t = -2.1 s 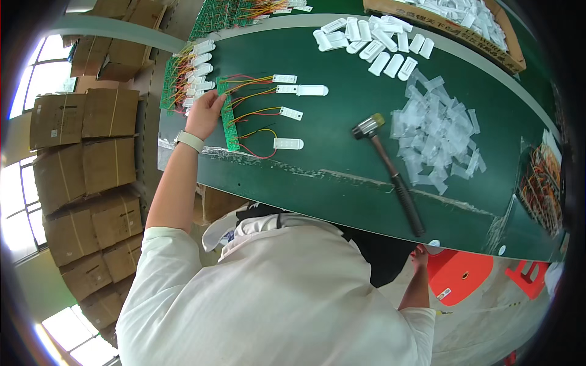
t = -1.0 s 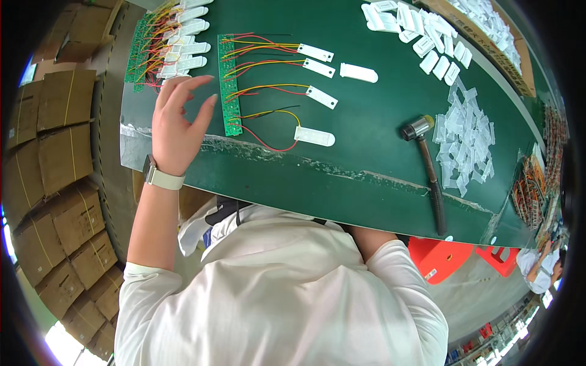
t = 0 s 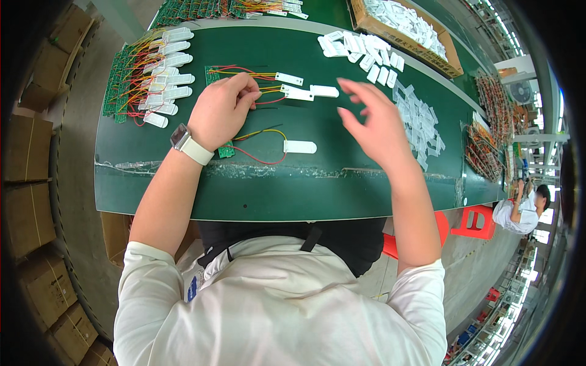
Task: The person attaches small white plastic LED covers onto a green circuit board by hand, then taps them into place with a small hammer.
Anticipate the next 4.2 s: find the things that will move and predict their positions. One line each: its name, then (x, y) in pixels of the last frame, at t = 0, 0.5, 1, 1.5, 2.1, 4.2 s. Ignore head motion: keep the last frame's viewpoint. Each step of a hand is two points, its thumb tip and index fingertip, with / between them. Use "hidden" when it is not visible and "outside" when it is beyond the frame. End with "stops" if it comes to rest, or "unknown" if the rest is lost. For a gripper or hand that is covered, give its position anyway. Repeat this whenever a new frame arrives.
white wired LED plate: (299, 94) (301, 109) (300, 116) (298, 116) (294, 116) (292, 113)
white plastic LED housing: (324, 91) (312, 115) (303, 118) (301, 117) (295, 115) (293, 114)
left hand: (253, 93)/(250, 92) (255, 104)/(253, 102) (255, 115)/(252, 113) (255, 119)/(251, 117) (259, 111)/(261, 101) (273, 122)/(285, 97)
right hand: (342, 109)/(341, 95) (315, 122)/(314, 92) (304, 127)/(304, 104) (303, 126)/(307, 117) (304, 125)/(305, 118) (303, 124)/(300, 116)

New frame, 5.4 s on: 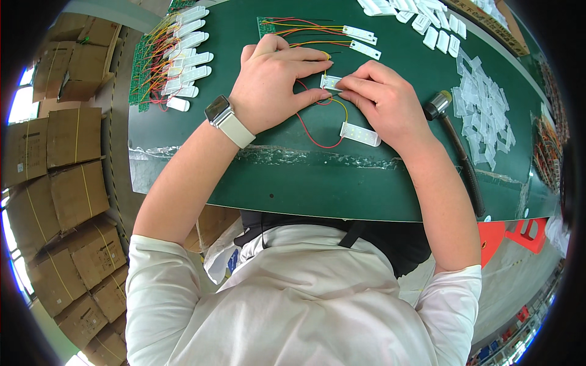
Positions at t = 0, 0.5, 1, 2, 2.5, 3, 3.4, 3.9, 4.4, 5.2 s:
translucent plastic LED cover: hidden hidden hidden hidden hidden hidden (467, 74) (440, 67) (426, 80) (351, 88)
left hand: (322, 96)/(326, 66) (320, 95)/(321, 65) (315, 93)/(321, 67) (316, 100)/(326, 67) (315, 102)/(325, 62) (308, 103)/(318, 64) unknown
right hand: (345, 96)/(343, 84) (345, 94)/(343, 84) (342, 95)/(341, 83) (345, 96)/(342, 84) (346, 102)/(343, 87) (471, 87)/(475, 73) (461, 75)/(464, 65) (445, 64)/(444, 55) (422, 88)/(420, 73) (347, 100)/(346, 80)

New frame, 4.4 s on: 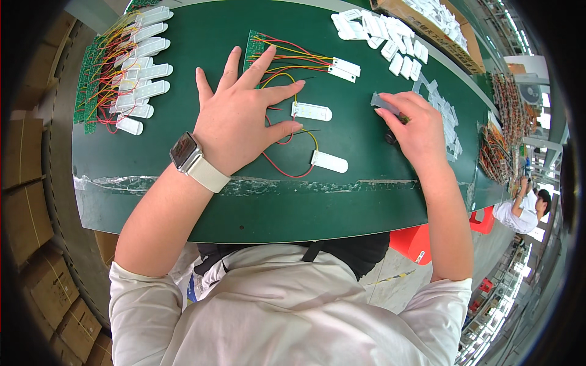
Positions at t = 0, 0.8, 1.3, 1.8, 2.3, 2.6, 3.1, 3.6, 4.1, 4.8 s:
small hammer: (392, 137) (392, 137) (392, 137) (392, 137) (392, 137) (392, 137) (392, 137) (392, 137) (413, 158) (375, 138)
translucent plastic LED cover: (385, 103) (313, 111) stops
right hand: (382, 111)/(382, 97) (311, 124)/(312, 104) (309, 122)/(309, 103) (311, 122)/(308, 102) (313, 121)/(310, 102) (315, 121)/(312, 102) (315, 121)/(313, 102) (321, 122)/(319, 101) (415, 183)/(428, 173) (370, 184)/(375, 167)

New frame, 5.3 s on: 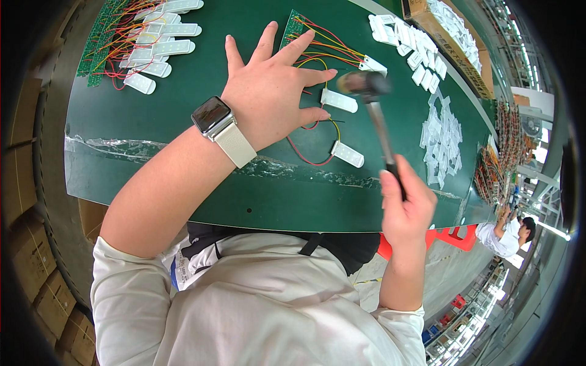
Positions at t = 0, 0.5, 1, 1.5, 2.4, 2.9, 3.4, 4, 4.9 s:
small hammer: (381, 133) (370, 129) (421, 140) (428, 145) (407, 181) stops
green circuit board with wires: (294, 27) (294, 27) (294, 27) (294, 27) (294, 27) (294, 27) (296, 37) (270, 102) (268, 130)
white wired LED plate: (371, 69) (371, 69) (371, 69) (371, 69) (371, 69) (371, 69) (371, 69) (360, 97) (353, 105)
white plastic LED housing: (340, 102) (340, 102) (340, 102) (340, 102) (341, 98) (338, 108) (315, 129) (312, 143) (312, 143)
translucent plastic LED cover: (340, 102) (340, 102) (340, 102) (340, 102) (341, 98) (337, 108) (315, 129) (312, 143) (312, 143)
right hand: (377, 172)/(386, 156) (378, 168)/(386, 154) (395, 179)/(401, 165) (407, 184)/(411, 168) (406, 206)/(420, 200) (407, 201)/(422, 191) (422, 144)/(429, 134) (360, 94)/(365, 87) (342, 110)/(349, 104)

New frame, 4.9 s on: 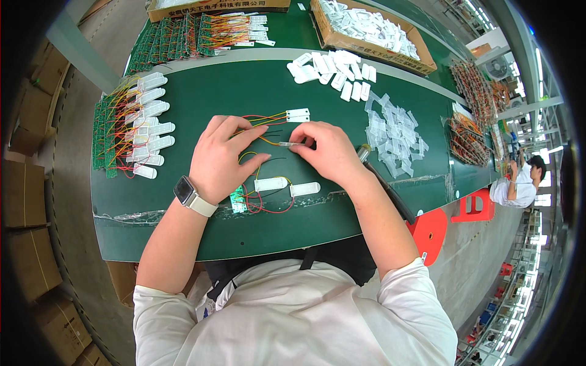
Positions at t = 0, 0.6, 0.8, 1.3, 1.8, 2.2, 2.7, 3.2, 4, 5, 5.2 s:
white wired LED plate: (291, 145) (275, 133) (275, 132) (265, 121) (256, 114) (255, 109) (286, 134) (281, 143) stops
white plastic LED housing: hidden hidden hidden (314, 73) (306, 117) (293, 140) (288, 144) (281, 146) stops
left hand: (259, 151)/(262, 134) (258, 146)/(257, 141) (259, 144)/(258, 139) (254, 134)/(251, 130) (244, 128)/(241, 125) (241, 123)/(240, 123) (267, 139)/(261, 143) (269, 143)/(256, 143) (258, 142)/(258, 136) (261, 154)/(269, 133) (261, 151)/(267, 131)
right hand: (293, 150)/(296, 143) (286, 103)/(289, 96) (297, 77)/(301, 68) (307, 83)/(311, 68) (303, 116)/(303, 109) (290, 142)/(297, 134) (292, 151)/(290, 119) (289, 148)/(287, 141) (290, 151)/(277, 143) (284, 151)/(282, 146) (283, 148)/(282, 144)

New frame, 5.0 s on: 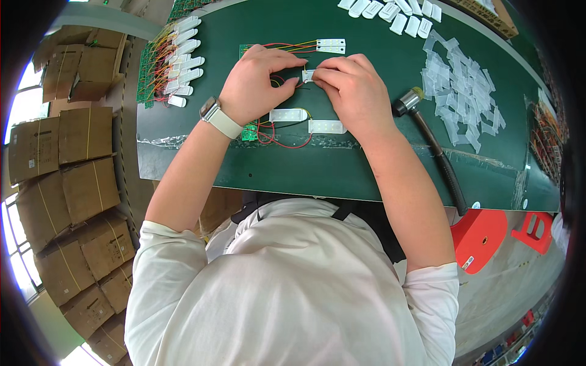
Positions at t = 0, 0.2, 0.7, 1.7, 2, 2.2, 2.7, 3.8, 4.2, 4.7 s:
white wired LED plate: (309, 76) (309, 72) (309, 72) (311, 72) (313, 73) (312, 73) (322, 73) (322, 73) (322, 73) hidden
white plastic LED housing: (309, 77) (309, 73) (309, 73) (311, 73) (313, 74) (312, 73) (324, 73) stops
translucent plastic LED cover: hidden hidden hidden hidden hidden hidden hidden (367, 71) (378, 72) (335, 74)
left hand: (293, 83)/(303, 61) (294, 79)/(301, 58) (296, 82)/(302, 61) (304, 86)/(300, 62) (306, 89)/(302, 64) (303, 87)/(301, 60) (300, 90)/(301, 64) (310, 91)/(312, 65) (311, 89)/(311, 64) (314, 89)/(314, 63)
right hand: (319, 81)/(316, 76) (318, 78)/(317, 73) (319, 77)/(318, 72) (321, 77)/(320, 73) (324, 79)/(323, 73) (322, 83)/(322, 75) (433, 69)/(440, 57) (373, 79)/(373, 65) (381, 83)/(381, 67) (340, 84)/(336, 69)

